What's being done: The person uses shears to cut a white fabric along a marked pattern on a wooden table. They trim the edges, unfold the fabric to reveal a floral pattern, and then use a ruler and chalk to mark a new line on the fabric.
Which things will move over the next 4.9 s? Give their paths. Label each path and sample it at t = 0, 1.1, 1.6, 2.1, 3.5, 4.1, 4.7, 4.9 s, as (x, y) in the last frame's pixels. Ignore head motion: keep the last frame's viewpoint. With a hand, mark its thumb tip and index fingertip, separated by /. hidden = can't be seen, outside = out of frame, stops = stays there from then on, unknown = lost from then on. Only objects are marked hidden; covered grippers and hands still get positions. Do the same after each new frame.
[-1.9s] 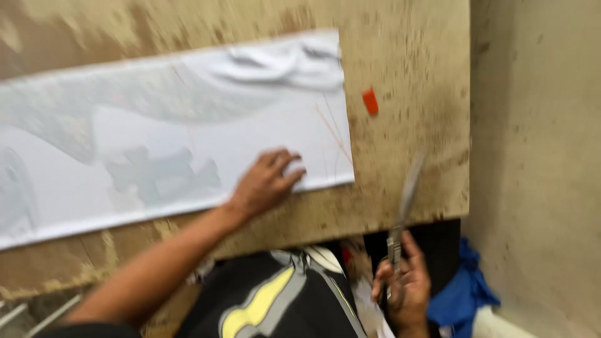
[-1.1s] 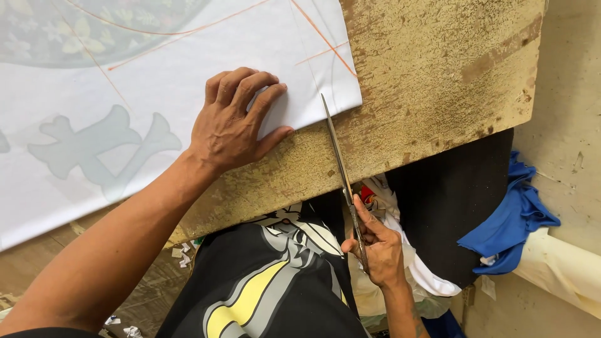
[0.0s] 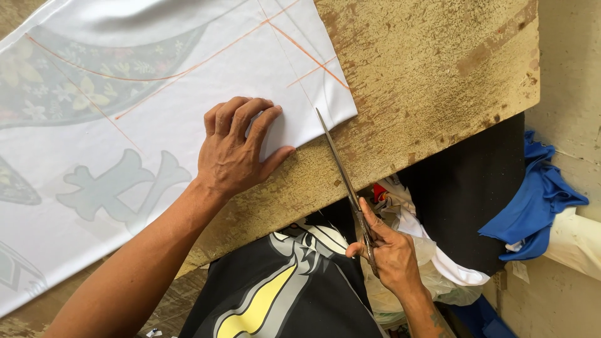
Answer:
large metal shears: (353, 199) (318, 193) (298, 180) (289, 166) (431, 153) (393, 112) (383, 109) (383, 109)
left hand: (293, 145)/(277, 111) (274, 160)/(274, 111) (200, 126)/(197, 97) (194, 126)/(192, 96) (346, 166)/(330, 129) (317, 133)/(268, 110) stops
right hand: (351, 246)/(362, 201) (300, 237)/(327, 198) (267, 220)/(307, 191) (267, 198)/(294, 177) (440, 209)/(445, 155) (426, 167)/(411, 114) (412, 168)/(402, 113) (411, 167)/(403, 114)

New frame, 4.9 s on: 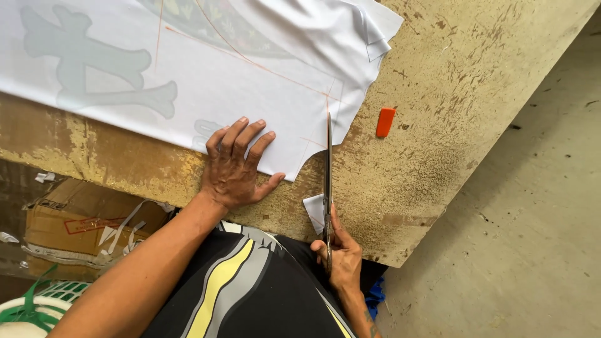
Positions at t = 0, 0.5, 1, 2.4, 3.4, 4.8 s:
large metal shears: (328, 195) (330, 175) (413, 157) (360, 118) (302, 112) (243, 101)
left hand: (283, 174)/(271, 134) (283, 174)/(272, 132) (287, 169)/(289, 142) (284, 169)/(287, 141) (280, 166)/(282, 137) (153, 65)/(151, 41)
right hand: (312, 244)/(335, 208) (313, 223)/(333, 193) (446, 211)/(432, 167) (394, 167)/(377, 112) (314, 176)/(322, 122) (220, 169)/(254, 109)

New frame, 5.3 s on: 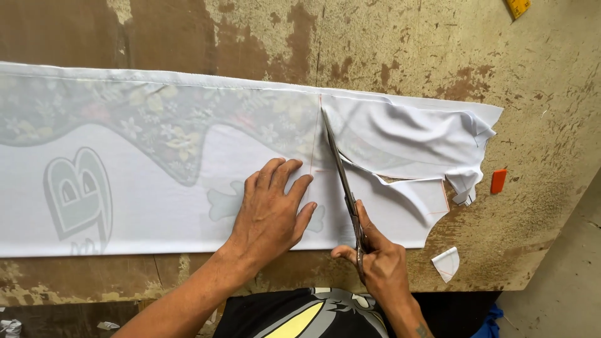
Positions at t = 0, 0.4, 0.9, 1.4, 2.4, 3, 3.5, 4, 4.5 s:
large metal shears: (348, 195) (332, 182) (420, 187) (543, 304) (499, 257) (518, 207) (502, 183) (450, 185) (451, 190)
large wrinkled white fabric offcut: (413, 139) (413, 139) (413, 139) (477, 182) hidden hidden hidden hidden hidden
left hand: (311, 203)/(307, 179) (311, 206)/(306, 177) (341, 191)/(341, 169) (490, 232)/(509, 225) (415, 254)/(421, 230) (337, 147)/(333, 131) (398, 211)/(377, 191) stops
right hand: (340, 248)/(360, 204) (309, 236)/(341, 192) (382, 250)/(426, 206) (514, 336)/(535, 310) (495, 310)/(512, 267) (558, 261)/(537, 208) (564, 227)/(525, 178) (497, 228)/(475, 188) (489, 234)/(471, 192)

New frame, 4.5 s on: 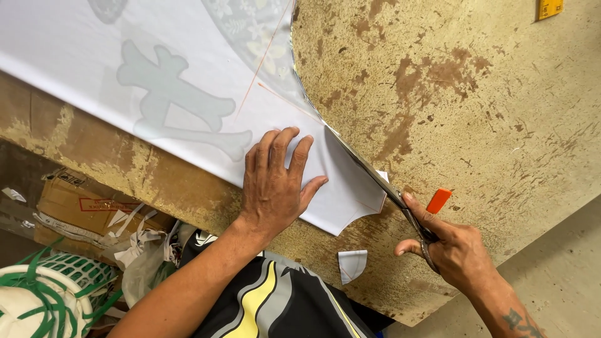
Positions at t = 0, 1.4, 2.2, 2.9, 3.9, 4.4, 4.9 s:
large metal shears: (390, 192) (353, 187) (330, 176) (308, 164) (284, 143) (303, 142) (371, 171)
white fabric with floral print: (160, 70) (160, 70) (160, 70) (160, 70) (160, 70) (160, 70) (127, 41)
left hand: (324, 176)/(307, 138) (309, 177)/(304, 140) (265, 37)/outside (260, 25)/outside (262, 13)/outside (263, 20)/outside (224, 143)/(227, 102)
right hand: (403, 250)/(408, 200) (345, 249)/(367, 195) (308, 243)/(344, 191) (280, 224)/(317, 178) (233, 200)/(298, 167) (262, 188)/(316, 162) (331, 205)/(374, 198)

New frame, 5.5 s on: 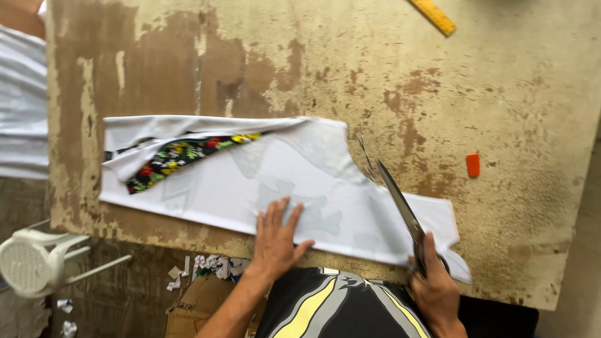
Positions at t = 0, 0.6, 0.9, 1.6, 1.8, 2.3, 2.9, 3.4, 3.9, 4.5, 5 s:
large metal shears: (409, 221) (354, 172) (328, 149) (328, 147) (330, 147) (326, 145) (330, 145) (353, 147) (450, 180) (451, 162) (414, 159)
white fabric with floral print: (263, 183) (279, 179) (270, 188) (244, 186) (238, 179) (239, 182) (244, 185) (259, 180) (253, 174) (259, 175) (270, 185)
left hand: (313, 244)/(300, 203) (159, 162)/(155, 151) (164, 141)/(168, 136) (156, 129)/(156, 122) (129, 79)/(129, 67) (146, 143)/(139, 131) (133, 91)/(132, 94) (169, 119)/(167, 104) (314, 139)/(313, 133) (311, 158)/(311, 157) (313, 179)/(300, 177)

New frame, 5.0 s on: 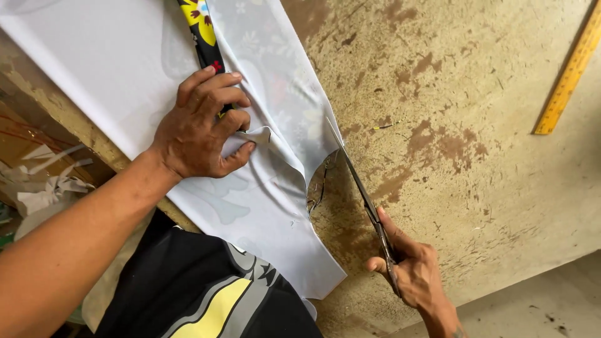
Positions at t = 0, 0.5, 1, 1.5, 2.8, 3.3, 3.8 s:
large metal shears: (369, 207) (377, 214) (370, 209) (359, 192) (362, 194) (355, 174) (344, 159)
white fabric with floral print: (188, 94) (186, 92) (180, 80) (172, 79) (153, 40) (173, 64) hidden
left hand: (254, 144)/(241, 124) (254, 142)/(241, 122) (253, 142)/(241, 123) (250, 143)/(240, 120) (261, 39)/(282, 19) outside unknown
right hand: (374, 267)/(382, 213) (380, 266)/(387, 217) (365, 262)/(381, 210) (353, 249)/(371, 193) (357, 256)/(378, 201) (345, 231)/(369, 179) (332, 213)/(356, 156)

